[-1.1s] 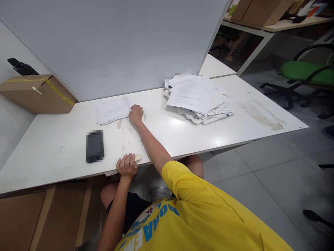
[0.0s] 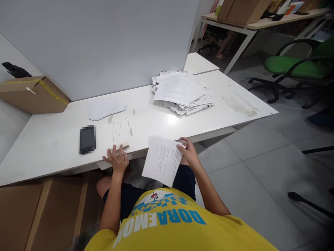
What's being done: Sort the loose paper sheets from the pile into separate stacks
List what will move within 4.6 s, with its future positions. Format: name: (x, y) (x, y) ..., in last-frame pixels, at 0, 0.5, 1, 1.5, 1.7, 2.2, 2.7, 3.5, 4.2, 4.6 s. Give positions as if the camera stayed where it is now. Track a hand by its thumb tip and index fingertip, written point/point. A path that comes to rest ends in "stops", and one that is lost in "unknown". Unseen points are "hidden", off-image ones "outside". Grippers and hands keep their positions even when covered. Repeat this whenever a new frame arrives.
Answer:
white printed paper sheets: (163, 160) (171, 148) (170, 143) (171, 144) (170, 142) (168, 141) (170, 138) (173, 136) (171, 131) (172, 131)
white paper sheets: hidden hidden hidden hidden hidden (145, 140) (151, 143) (119, 108) (105, 104) (105, 100)
left hand: (126, 154)/(121, 149) (156, 159)/(158, 158) (154, 150)/(153, 151) (149, 151)/(149, 151) (150, 151)/(150, 149) (150, 148)/(152, 145) (154, 145)/(150, 138) (105, 114)/(100, 107) (109, 109)/(109, 108) (101, 106)/(97, 108)
right hand: (179, 143)/(180, 139) (193, 141)/(192, 140) (189, 140)/(189, 141) (194, 140)/(192, 142) (192, 142)/(192, 143) (187, 144)/(188, 142) (187, 143)/(188, 141) (192, 140)/(194, 142) (191, 135)/(191, 137) (191, 135)/(192, 137)

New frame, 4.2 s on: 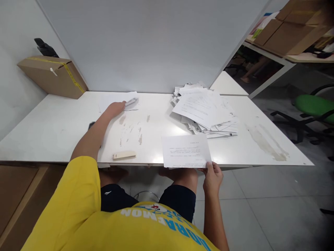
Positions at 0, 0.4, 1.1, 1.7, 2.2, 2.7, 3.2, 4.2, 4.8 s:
white printed paper sheets: (186, 151) (187, 151) (187, 154) (192, 157) (188, 158) (184, 162) (193, 146) (168, 167) (160, 168)
white paper sheets: (121, 100) (123, 97) (123, 95) (120, 102) (119, 103) (119, 108) stops
left hand: (125, 107)/(124, 105) (117, 102)/(113, 104) (116, 99)/(113, 101) (124, 109)/(122, 104) (127, 110)/(131, 108) (175, 175)/(184, 171) (169, 158)/(164, 139) (148, 168)/(143, 152) (133, 170)/(132, 158)
right hand: (207, 162)/(206, 162) (207, 162)/(206, 162) (208, 165)/(205, 165) (212, 169)/(210, 171) (210, 170)/(209, 168) (212, 174)/(203, 171) (211, 158)/(211, 155) (189, 170)/(189, 157) (179, 172)/(182, 157)

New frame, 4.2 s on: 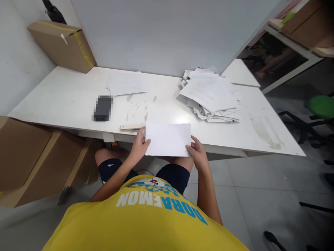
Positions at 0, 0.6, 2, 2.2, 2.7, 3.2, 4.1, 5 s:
white printed paper sheets: (168, 139) (160, 142) (198, 97) (203, 91) stops
white printed paper sheets: hidden hidden hidden hidden (120, 86) (115, 85) (178, 139) (165, 140)
left hand: (149, 139)/(146, 126) (136, 139)/(136, 129) (137, 139)/(137, 129) (137, 139)/(137, 130) (140, 139)/(140, 130) (134, 165)/(140, 160) (158, 144)/(156, 146) (152, 138)/(152, 139)
right hand: (186, 144)/(188, 135) (177, 145)/(181, 136) unknown

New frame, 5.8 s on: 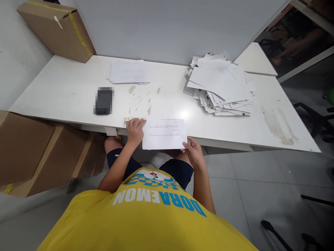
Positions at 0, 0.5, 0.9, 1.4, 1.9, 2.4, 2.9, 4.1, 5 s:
white printed paper sheets: (164, 134) (168, 130) (213, 88) (220, 85) stops
white paper sheets: (128, 71) (128, 71) (128, 71) (128, 71) (128, 71) (123, 73) (125, 77) (181, 98) (168, 130)
left hand: (140, 123)/(146, 121) (140, 123)/(145, 121) (142, 124)/(144, 120) (142, 126)/(146, 122) (142, 127)/(147, 122) (143, 130)/(147, 124) (142, 129)/(147, 123) (144, 124)/(144, 118) (152, 137)/(153, 134)
right hand: (183, 142)/(183, 137) (189, 134)/(189, 131) (224, 104)/(225, 104) (217, 100)/(229, 97) (160, 98)/(158, 91) (145, 84)/(145, 87) (145, 79)/(141, 77) (180, 115)/(181, 115) (174, 146)/(172, 143)

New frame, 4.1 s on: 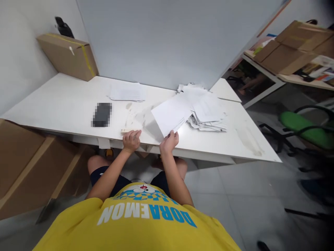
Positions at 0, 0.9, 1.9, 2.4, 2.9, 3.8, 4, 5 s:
white paper sheets: (172, 114) (161, 142) (172, 130) (173, 131) (169, 137) (161, 146) (161, 144) (163, 147)
left hand: (140, 136)/(140, 131) (148, 147)/(148, 145) (151, 124)/(149, 116) (157, 129)/(149, 116) (151, 133)/(146, 123) (139, 151)/(140, 144) (138, 144)/(141, 136) (138, 138)/(142, 136)
right hand: (172, 128)/(172, 129) (168, 156)/(166, 154) (188, 133)/(186, 134) (187, 133)/(189, 133) (184, 140)/(183, 140) (176, 147)/(177, 144) stops

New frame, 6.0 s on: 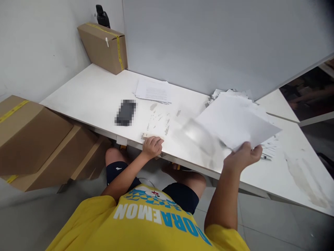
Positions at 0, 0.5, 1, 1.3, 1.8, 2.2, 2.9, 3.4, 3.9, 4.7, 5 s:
white paper sheets: (236, 122) (239, 119) (230, 113) stops
white printed paper sheets: (153, 91) (153, 91) (153, 91) (150, 91) (150, 89) (155, 90) (163, 87) (154, 88) (156, 85) (193, 92) (226, 151)
left hand: (159, 143)/(163, 141) (159, 144)/(163, 142) (158, 145)/(163, 142) (159, 146)/(163, 143) (135, 95)/(132, 94) (135, 93)/(133, 95) (131, 89)/(132, 88) (136, 86)/(131, 83) (141, 89)/(141, 77) (163, 97)/(162, 87) (187, 147)/(191, 145)
right hand: (244, 142)/(248, 139) (243, 128)/(242, 125) (156, 103)/(159, 98) (162, 102)/(161, 102) (163, 101)/(167, 100) (172, 100)/(172, 99) (180, 98)/(181, 97) (169, 99)/(172, 95) (167, 95)/(172, 91) (196, 110)/(198, 106) (215, 157)/(220, 154)

